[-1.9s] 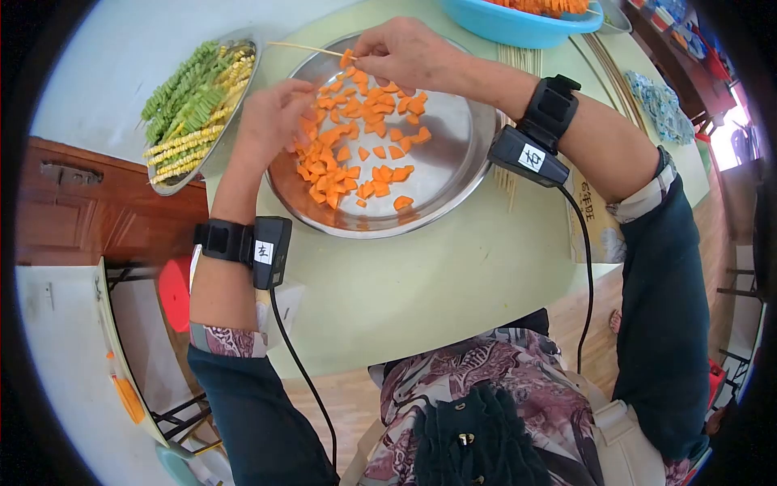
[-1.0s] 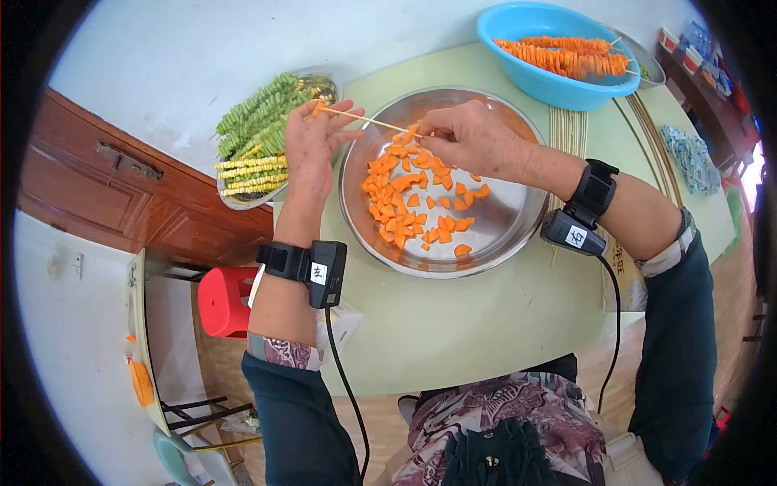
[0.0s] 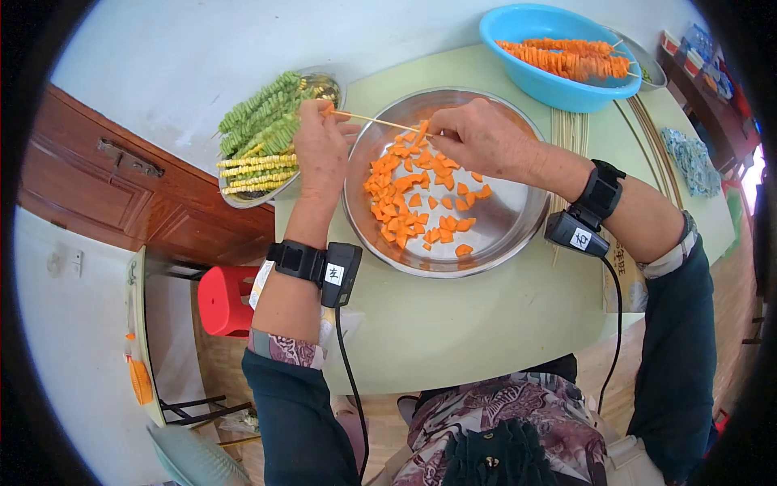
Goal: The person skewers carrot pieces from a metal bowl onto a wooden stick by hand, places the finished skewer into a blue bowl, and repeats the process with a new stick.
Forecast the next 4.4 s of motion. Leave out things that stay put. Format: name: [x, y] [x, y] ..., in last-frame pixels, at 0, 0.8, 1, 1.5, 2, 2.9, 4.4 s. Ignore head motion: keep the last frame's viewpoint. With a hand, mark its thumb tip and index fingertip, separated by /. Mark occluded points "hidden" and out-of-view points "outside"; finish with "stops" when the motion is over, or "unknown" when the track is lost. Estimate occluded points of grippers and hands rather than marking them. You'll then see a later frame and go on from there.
wooden skewer with carrot pieces: [403, 128] [405, 111] [420, 117] [441, 100] [444, 105] [448, 112] [426, 127]
orange carrot piece: [328, 111] hidden hidden hidden hidden [440, 108] [416, 122]
left hand: [329, 116]/[333, 106] [391, 119]/[382, 107] [415, 136]/[407, 123] [417, 132]/[413, 102] [399, 166]/[400, 153] [404, 176]/[402, 145] [415, 191]/[419, 175]
right hand: [442, 137]/[444, 139] [437, 120]/[447, 128] [437, 126]/[444, 136] [453, 106]/[452, 108] [464, 96]/[463, 98] [468, 124]/[463, 119] [454, 140]/[443, 135]

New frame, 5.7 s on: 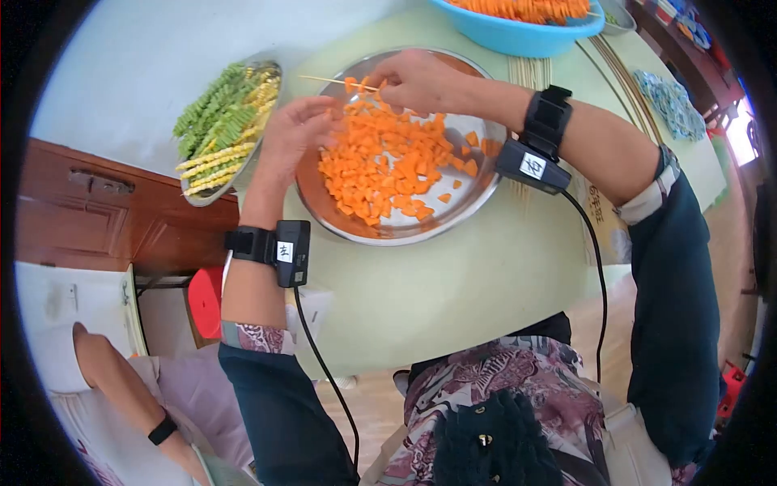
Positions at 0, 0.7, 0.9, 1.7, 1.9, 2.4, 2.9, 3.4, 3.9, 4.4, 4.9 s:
wooden skewer with carrot pieces: [362, 86] [326, 73] [330, 79] [331, 97] [334, 96] [335, 98] [328, 93] [329, 96] [326, 98] [333, 95] [334, 100]
orange carrot piece: [350, 84] [329, 74] [333, 80] [335, 96] [337, 95] [340, 98] [326, 94] [329, 96] [325, 98] [334, 93] [334, 102]
orange carrot piece: hidden [295, 90] [273, 87] [280, 94] [278, 92] [278, 89] [259, 83] [261, 84] [264, 82] [268, 81] [277, 82]
left hand: [330, 112]/[334, 101] [291, 90]/[296, 80] [271, 90]/[274, 80] [274, 94]/[272, 83] [272, 93]/[274, 85] [271, 94]/[272, 84] [258, 88]/[254, 79] [258, 90]/[256, 84] unknown
right hand: [391, 93]/[373, 89] [364, 81]/[364, 89] [370, 87]/[368, 90] [378, 102]/[377, 101] [379, 104]/[384, 103] [394, 115]/[398, 107] [366, 100]/[358, 97] [369, 106]/[367, 102] [361, 108]/[360, 105] [375, 106]/[388, 105] [368, 110]/[383, 112]

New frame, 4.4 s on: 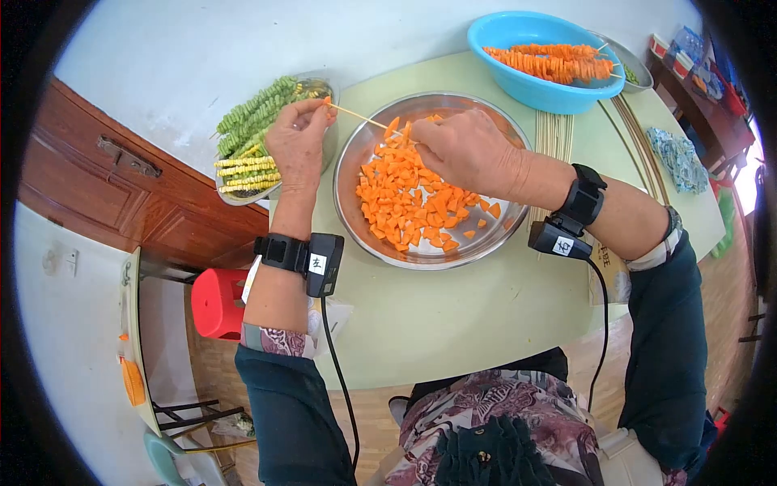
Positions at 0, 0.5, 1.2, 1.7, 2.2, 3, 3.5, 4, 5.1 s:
orange carrot piece: [328, 102] [336, 105] [358, 112] [397, 120] [388, 127] [387, 134] [390, 133] [389, 127] [394, 122]
orange carrot piece: hidden hidden hidden hidden [335, 114] [323, 111] [331, 112] [326, 105] [388, 122]
left hand: [325, 107]/[324, 102] [331, 110]/[331, 106] [351, 117]/[352, 115] [389, 126]/[388, 120] [331, 116]/[329, 104] [324, 115]/[319, 100] [328, 115]/[326, 98] [323, 113]/[316, 101] [377, 128]/[378, 120]
right hand: [426, 145]/[437, 146] [420, 148]/[431, 151] [429, 144]/[440, 144] [429, 132]/[432, 131] [422, 141]/[422, 139] [420, 150]/[421, 144] [423, 147]/[425, 143] [422, 141]/[428, 140] [421, 139]/[422, 136]

